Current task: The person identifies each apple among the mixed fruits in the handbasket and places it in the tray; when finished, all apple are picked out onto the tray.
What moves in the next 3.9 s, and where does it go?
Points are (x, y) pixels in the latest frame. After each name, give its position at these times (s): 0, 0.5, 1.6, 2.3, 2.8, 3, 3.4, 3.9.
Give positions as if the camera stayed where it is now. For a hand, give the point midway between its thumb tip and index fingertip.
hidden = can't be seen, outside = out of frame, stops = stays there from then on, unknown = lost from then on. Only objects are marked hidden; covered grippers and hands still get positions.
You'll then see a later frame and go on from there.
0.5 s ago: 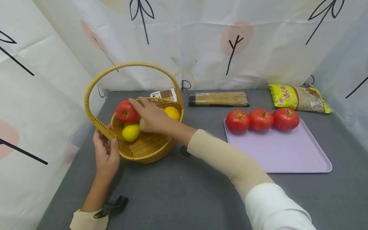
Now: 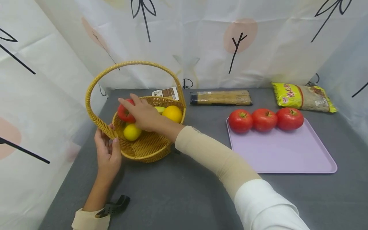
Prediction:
red apple: (128, 111) (128, 111) (130, 116) (137, 123) (157, 131) (165, 134) (191, 137) (219, 137)
right hand: (125, 111) (124, 112) (128, 116) (133, 124) (153, 133) (162, 136) (189, 138) (219, 138)

